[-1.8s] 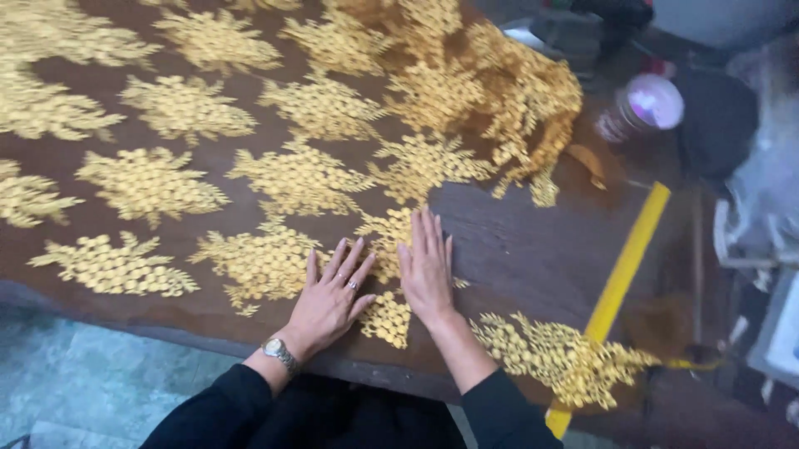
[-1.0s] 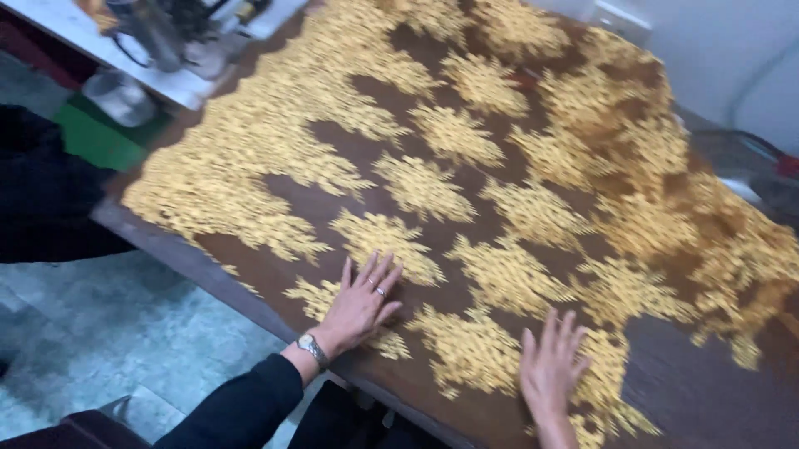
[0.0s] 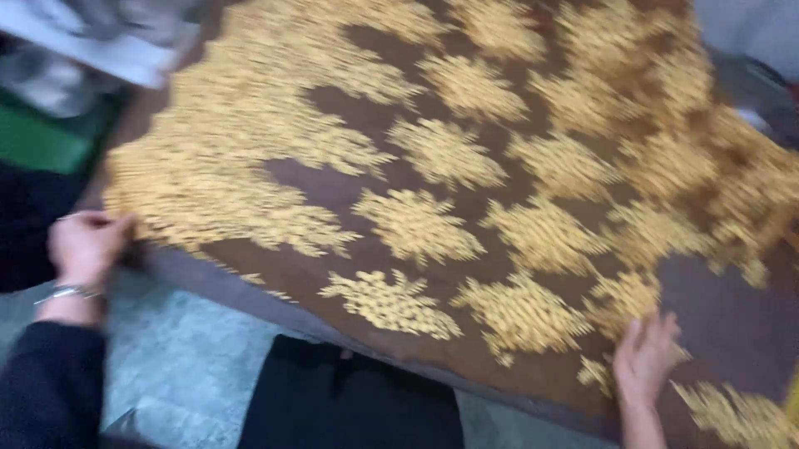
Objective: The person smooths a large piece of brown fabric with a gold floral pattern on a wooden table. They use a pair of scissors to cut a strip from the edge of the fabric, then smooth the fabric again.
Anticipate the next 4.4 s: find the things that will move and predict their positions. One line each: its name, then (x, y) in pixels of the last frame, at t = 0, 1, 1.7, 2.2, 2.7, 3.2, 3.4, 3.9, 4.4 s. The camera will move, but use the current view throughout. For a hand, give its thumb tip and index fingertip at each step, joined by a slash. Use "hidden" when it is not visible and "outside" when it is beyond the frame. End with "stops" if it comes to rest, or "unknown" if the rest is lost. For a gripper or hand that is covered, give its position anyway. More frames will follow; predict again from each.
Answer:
left hand: (134, 215)/(119, 223) (138, 218)/(133, 223) (202, 231)/(202, 252) (393, 346)/(400, 340) (412, 313)/(405, 313) (420, 318)/(425, 312) (418, 315)/(422, 309) (417, 312)/(419, 308) (413, 305)/(411, 298)
right hand: (637, 323)/(652, 311) (643, 362)/(666, 351) (714, 400)/(716, 401) (622, 428)/(627, 418) (647, 401)/(646, 391) (630, 395)/(633, 384) (638, 394)/(634, 387) (662, 400)/(650, 392) (644, 399)/(651, 387)

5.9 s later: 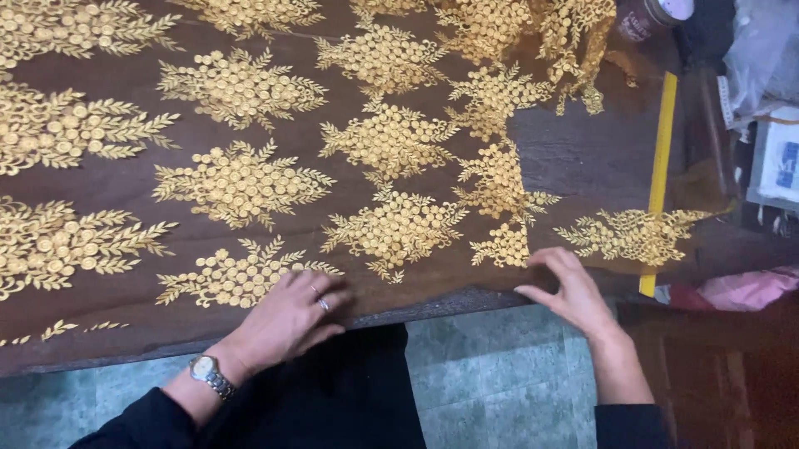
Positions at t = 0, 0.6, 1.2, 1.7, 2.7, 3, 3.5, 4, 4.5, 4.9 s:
left hand: (339, 329)/(348, 297) (372, 322)/(371, 301) (480, 337)/(477, 326) (494, 277)/(489, 276) (239, 348)/(237, 363) (187, 350)/(180, 364) (174, 360)/(131, 362) (362, 284)/(329, 243) (386, 286)/(357, 241) (387, 283)/(359, 239)
right hand: (519, 293)/(526, 269) (566, 271)/(557, 285) (555, 274)/(555, 270) (547, 273)/(544, 276) (549, 273)/(548, 271) (550, 283)/(548, 279) (563, 307)/(569, 317) (525, 255)/(529, 223) (485, 219)/(493, 186) (498, 187)/(506, 161)

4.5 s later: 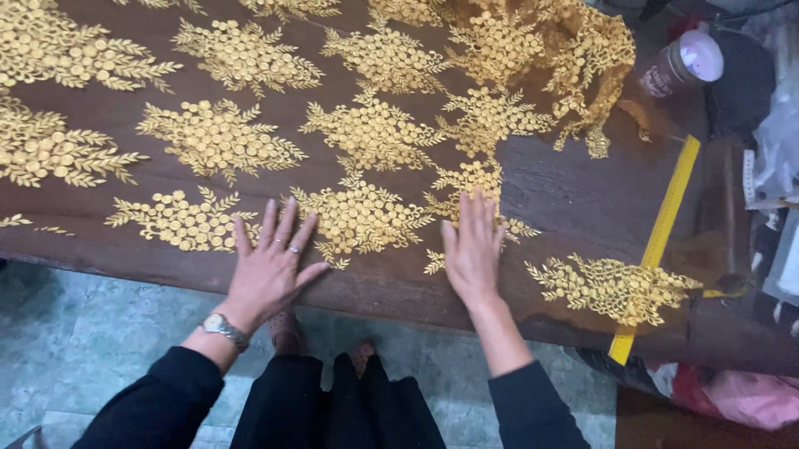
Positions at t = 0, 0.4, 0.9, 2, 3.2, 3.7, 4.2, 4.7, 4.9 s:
brown sheer fabric with gold floral embroidery: (247, 57) (247, 57) (247, 57) (234, 44) (213, 36) (206, 34) (197, 29) (226, 41) (218, 39)
left hand: (331, 265)/(316, 216) (332, 262)/(317, 213) (247, 179)/(228, 138) (162, 249)/(164, 246) (152, 215)/(153, 212) (161, 208)/(156, 208) (146, 227)/(157, 205) (132, 224)/(145, 219) (107, 221)/(126, 216)
right hand: (447, 225)/(464, 195) (471, 199)/(487, 177) (414, 162)/(432, 139) (293, 204)/(290, 166) (211, 244)/(203, 212) (153, 269)/(167, 239) (170, 219)/(169, 215) (291, 242)/(291, 223) (302, 248)/(300, 237)

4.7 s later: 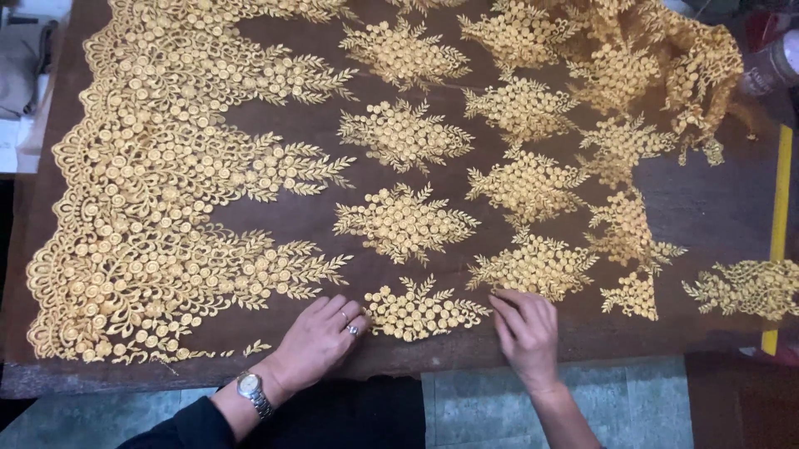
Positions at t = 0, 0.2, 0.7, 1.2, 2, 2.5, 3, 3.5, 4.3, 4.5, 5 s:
left hand: (351, 327)/(363, 320) (336, 331)/(350, 322) (292, 342)/(313, 324) (260, 360)/(261, 350) (331, 286)/(318, 234) (250, 226)/(216, 179) (176, 269)/(127, 237) (42, 244)/(46, 248) (45, 276)/(38, 276) (39, 289)/(20, 289) (94, 253)/(57, 214)
right hand: (490, 311)/(493, 296) (508, 317)/(508, 309) (508, 323)/(505, 314) (507, 326)/(506, 316) (397, 272)/(414, 232) (445, 227)/(462, 190) (440, 228)/(458, 194) (486, 231)/(507, 206) (536, 240)/(559, 219) (539, 236)/(558, 217) (538, 225)/(559, 203)

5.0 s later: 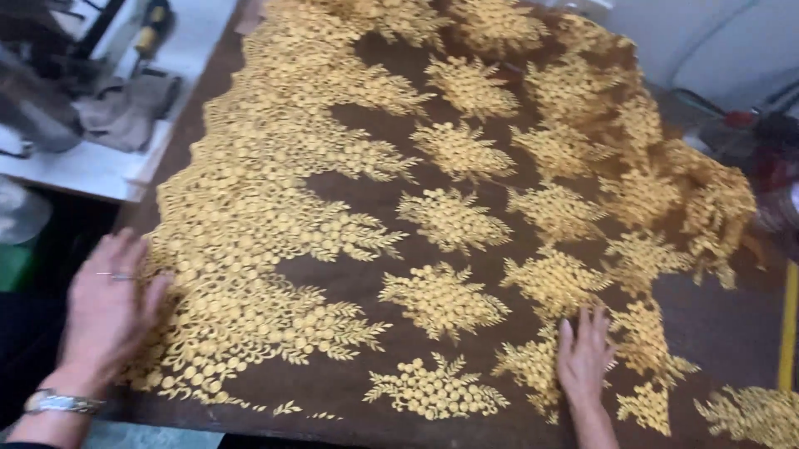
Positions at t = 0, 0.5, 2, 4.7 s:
brown sheer fabric with gold floral embroidery: (453, 221) (453, 221) (453, 221) (405, 263)
left hand: (167, 282)/(148, 243) (253, 301)/(240, 248) (362, 154)/(358, 122) unknown
right hand: (567, 322)/(586, 303) (557, 328)/(583, 306) (421, 171)/(428, 144) (616, 200)/(626, 188)

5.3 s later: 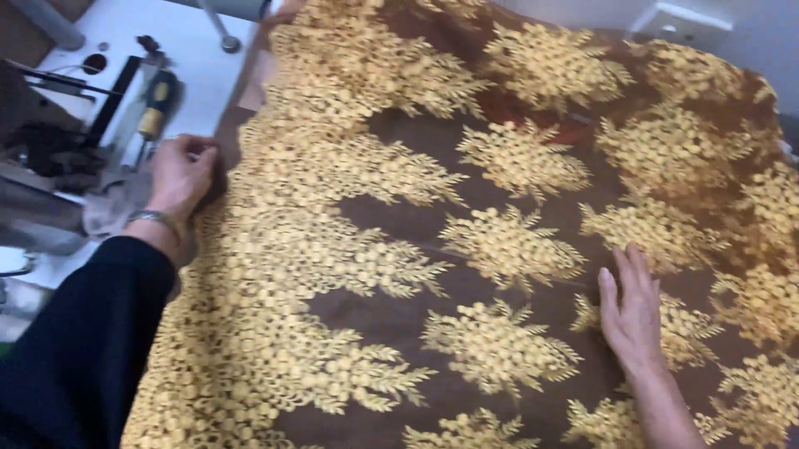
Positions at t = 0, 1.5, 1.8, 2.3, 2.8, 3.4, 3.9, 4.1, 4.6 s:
left hand: (213, 149)/(213, 147) (227, 160)/(239, 136) (271, 175)/(278, 146) (272, 172)/(274, 137) (279, 173)/(277, 142) (319, 177)/(315, 144) (376, 190)/(383, 161) (409, 191)/(414, 160) (410, 195)/(414, 160)
right hand: (607, 273)/(618, 247) (397, 169)/(400, 171) (308, 257)/(309, 224) (344, 255)/(359, 226) (389, 180)/(415, 162) (399, 247)/(425, 221) (598, 290)/(602, 290) (562, 254)/(572, 258) (556, 261)/(557, 261)

